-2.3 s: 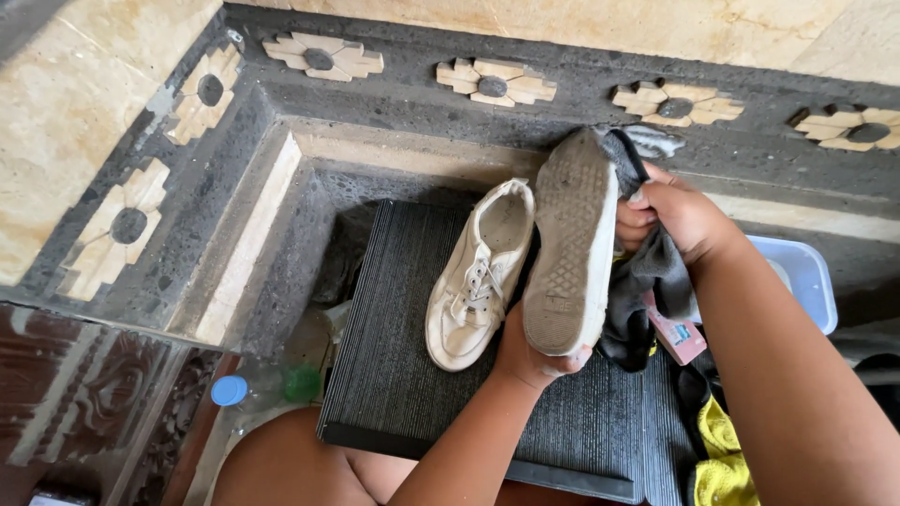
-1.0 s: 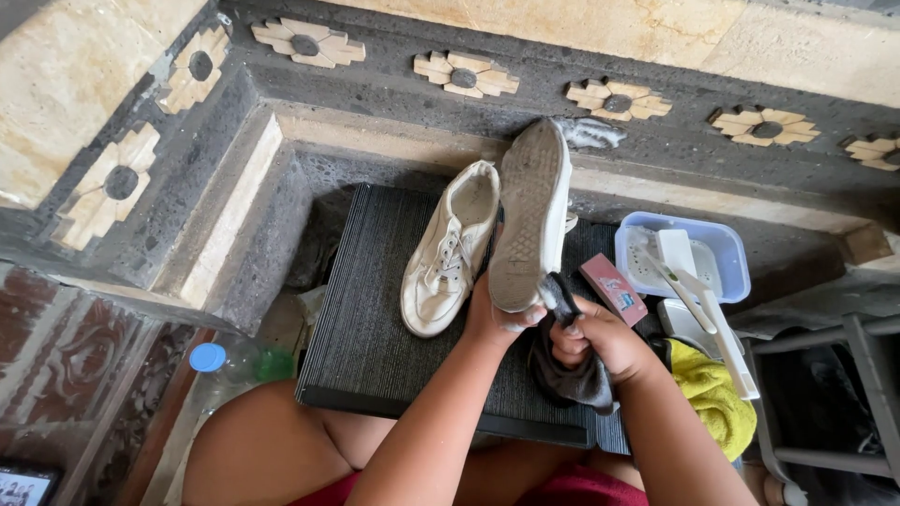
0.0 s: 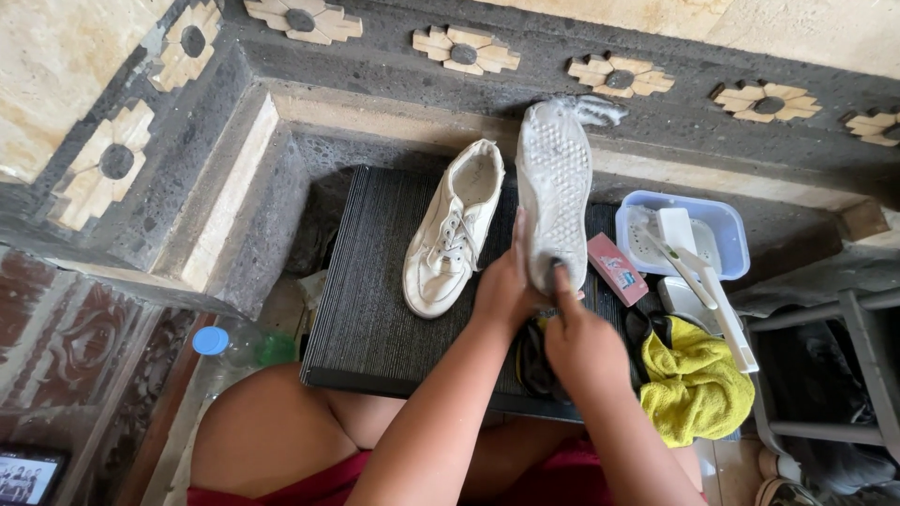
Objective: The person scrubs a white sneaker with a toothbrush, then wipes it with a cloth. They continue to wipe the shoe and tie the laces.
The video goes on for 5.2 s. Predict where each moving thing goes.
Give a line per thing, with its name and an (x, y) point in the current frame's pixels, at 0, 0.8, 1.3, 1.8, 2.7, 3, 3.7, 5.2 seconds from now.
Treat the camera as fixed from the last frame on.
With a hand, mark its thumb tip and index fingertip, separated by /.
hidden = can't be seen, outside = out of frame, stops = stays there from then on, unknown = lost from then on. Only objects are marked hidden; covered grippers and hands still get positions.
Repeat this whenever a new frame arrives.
dark gray cloth with yellow backing: (537, 358) (546, 356) (570, 352) (610, 261) (606, 249) (592, 270) (598, 334) (585, 330)
left hand: (566, 283)/(519, 209) (557, 291)/(538, 229) (524, 285)/(511, 219) (512, 259)/(553, 223) (525, 254)/(532, 226) (519, 249)/(507, 214) (512, 243)/(507, 198) (573, 294)/(523, 215)
right hand: (556, 319)/(558, 267) (579, 307)/(594, 259) (614, 285)/(615, 238) (619, 159)/(605, 112) (616, 178)/(580, 148) (583, 216)/(559, 197) (580, 289)/(548, 262) (607, 295)/(607, 242)

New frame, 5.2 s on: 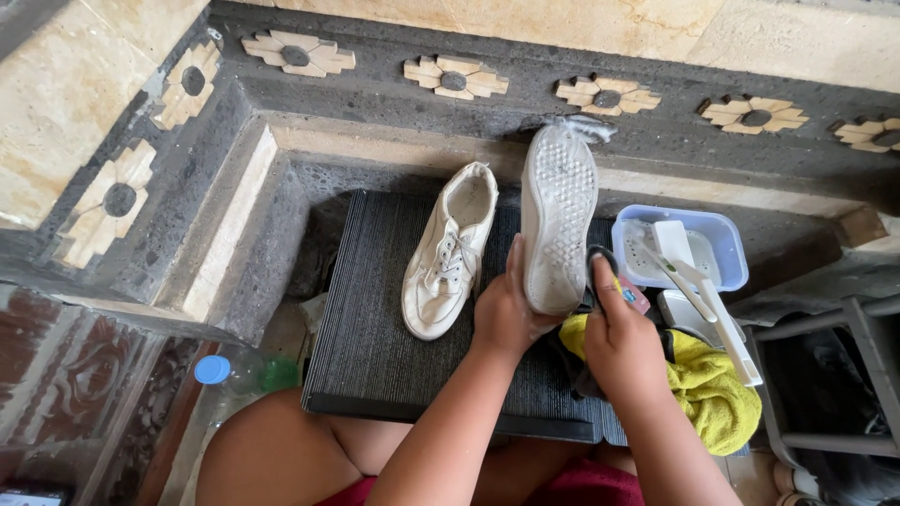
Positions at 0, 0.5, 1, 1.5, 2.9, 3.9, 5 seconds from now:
white sneaker: (557, 219) (540, 214) (536, 220) (572, 223) (564, 242) (579, 237) (578, 238)
dark gray cloth with yellow backing: (578, 351) (583, 368) (568, 383) (601, 408) (603, 348) (574, 437) (607, 436)
left hand: (567, 315)/(514, 239) (555, 294)/(518, 247) (549, 301)/(511, 251) (596, 330)/(524, 247) (497, 285)/(504, 206) (524, 248)/(483, 223) (528, 263)/(565, 259)
right hand: (598, 315)/(596, 263) (602, 336)/(602, 280) (584, 327)/(576, 298) (647, 365)/(648, 326) (595, 286)/(564, 228) (561, 384)/(536, 325) (641, 375)/(639, 399)

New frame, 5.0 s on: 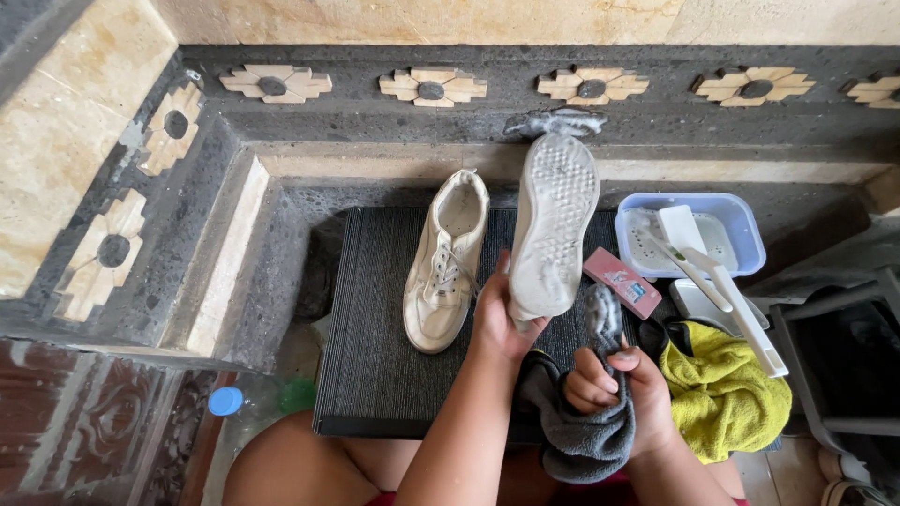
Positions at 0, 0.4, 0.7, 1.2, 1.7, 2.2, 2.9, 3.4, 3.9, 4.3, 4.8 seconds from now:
dark gray cloth with yellow backing: (584, 426) (567, 418) (559, 411) (557, 410) (553, 396) (556, 399) (560, 418) (571, 410) (574, 413) (578, 400) (587, 408)
left hand: (504, 256)/(542, 249) (532, 272)/(543, 262) (532, 269)/(545, 262) (500, 262)/(530, 252) (508, 300)/(518, 259) (558, 335)/(522, 257) (580, 338)/(514, 257) (574, 331)/(529, 259) (579, 331)/(525, 256) (578, 328)/(529, 258) (570, 324)/(535, 263)
right hand: (614, 362)/(615, 386) (582, 347)/(573, 288) (566, 348)/(557, 290) (566, 346)/(559, 290) (581, 332)/(581, 283) (572, 336)/(571, 290) (567, 351)/(559, 299) (568, 334)/(554, 284) (565, 339)/(549, 291) (572, 330)/(553, 286) (571, 337)/(551, 297)

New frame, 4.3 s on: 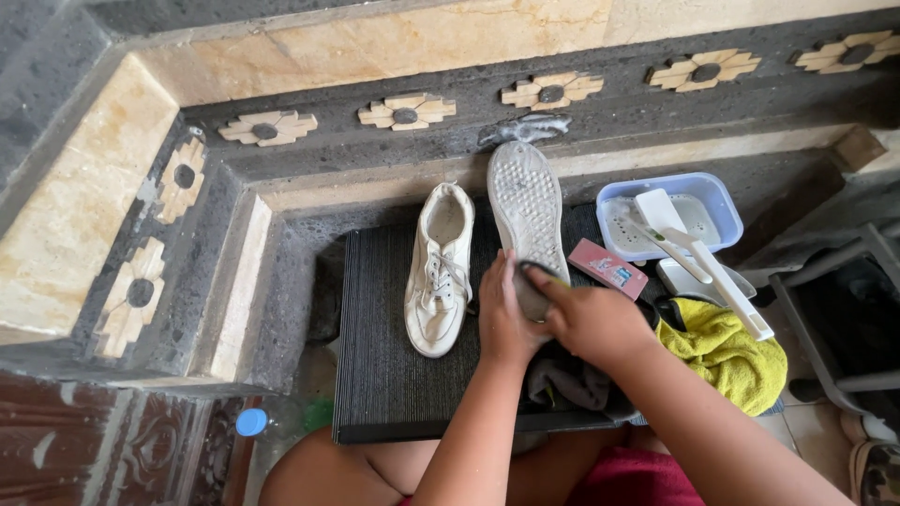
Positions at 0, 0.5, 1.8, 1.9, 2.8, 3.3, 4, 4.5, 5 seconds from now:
dark gray cloth with yellow backing: (570, 379) (580, 387) (593, 376) (589, 376) (556, 359) (546, 367) (557, 342) (562, 368) (581, 338)
left hand: (564, 312)/(508, 251) (560, 311)/(517, 257) (570, 311)/(525, 247) (567, 313)/(523, 245) (545, 300)/(511, 226) (549, 300)/(497, 238) (550, 318)/(496, 257) (543, 318)/(490, 261) (561, 339)/(497, 270)
right hand: (555, 314)/(535, 276) (555, 321)/(534, 286) (601, 315)/(576, 284) (585, 317)/(562, 281) (561, 311)/(546, 270) (553, 312)/(541, 269) (529, 226)/(513, 193) (549, 319)/(522, 298) (541, 288)/(505, 268)

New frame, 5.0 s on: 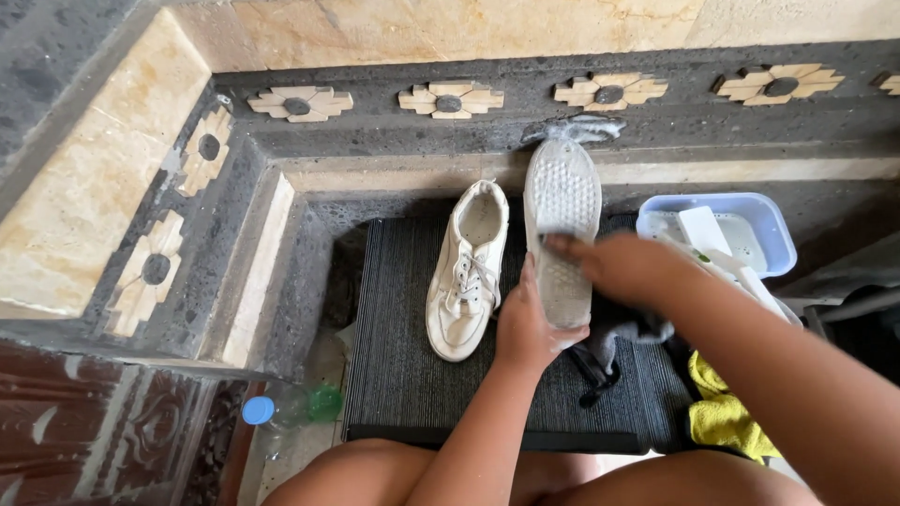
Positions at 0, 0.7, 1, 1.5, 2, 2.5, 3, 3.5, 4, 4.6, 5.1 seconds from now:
white sneaker: (562, 229) (571, 234) (577, 233) (580, 225) (571, 220) (569, 215) (577, 207) (566, 202) (575, 216) (576, 213) (582, 209)
dark gray cloth with yellow backing: (616, 330) (639, 306) (645, 275) (651, 268) (636, 312) (626, 219) (622, 276) (629, 343) (649, 225) (645, 309) (651, 263)
left hand: (590, 331)/(529, 255) (605, 322)/(535, 249) (614, 319)/(539, 254) (618, 327)/(549, 249) (601, 316)/(536, 242) (568, 292)/(540, 246) (592, 309)/(539, 255) (568, 293)/(521, 258) (606, 321)/(526, 246) (608, 317)/(539, 250) (616, 313)/(544, 242)
right hand: (580, 275)/(541, 252) (599, 241)/(561, 231) (617, 166)/(593, 150) (613, 172)/(585, 160) (599, 259)/(567, 254) (591, 126)/(557, 121) (569, 220)/(541, 219) (582, 306)/(544, 289) (635, 129)/(602, 116) (605, 246)/(575, 238) (616, 173)/(581, 164)

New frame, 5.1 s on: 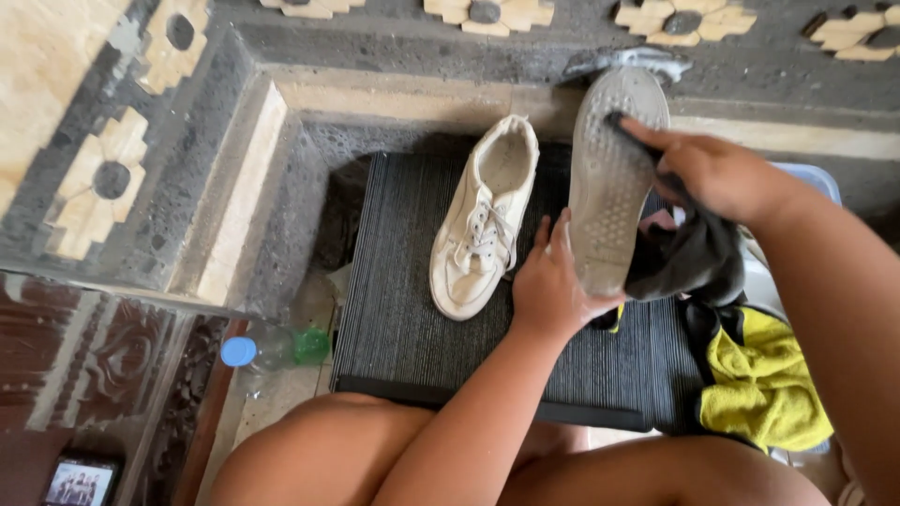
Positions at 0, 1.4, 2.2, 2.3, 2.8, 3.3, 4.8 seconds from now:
white sneaker: (613, 180) (615, 192) (608, 203) (611, 200) stops
dark gray cloth with yellow backing: (689, 253) (684, 356) (688, 237) (673, 265) (688, 229) (674, 277) (704, 286)
left hand: (632, 301)/(563, 214) (616, 301)/(572, 209) (619, 317)/(569, 216) (619, 316)/(567, 225) (624, 317)/(567, 219) (625, 322)/(569, 221) (632, 318)/(566, 213)
right hand: (670, 141)/(623, 126) (650, 326)/(588, 299) (619, 181)/(583, 148) (620, 228)/(561, 219) (689, 118)/(649, 85) (637, 200)/(598, 166) (666, 169)/(643, 148)

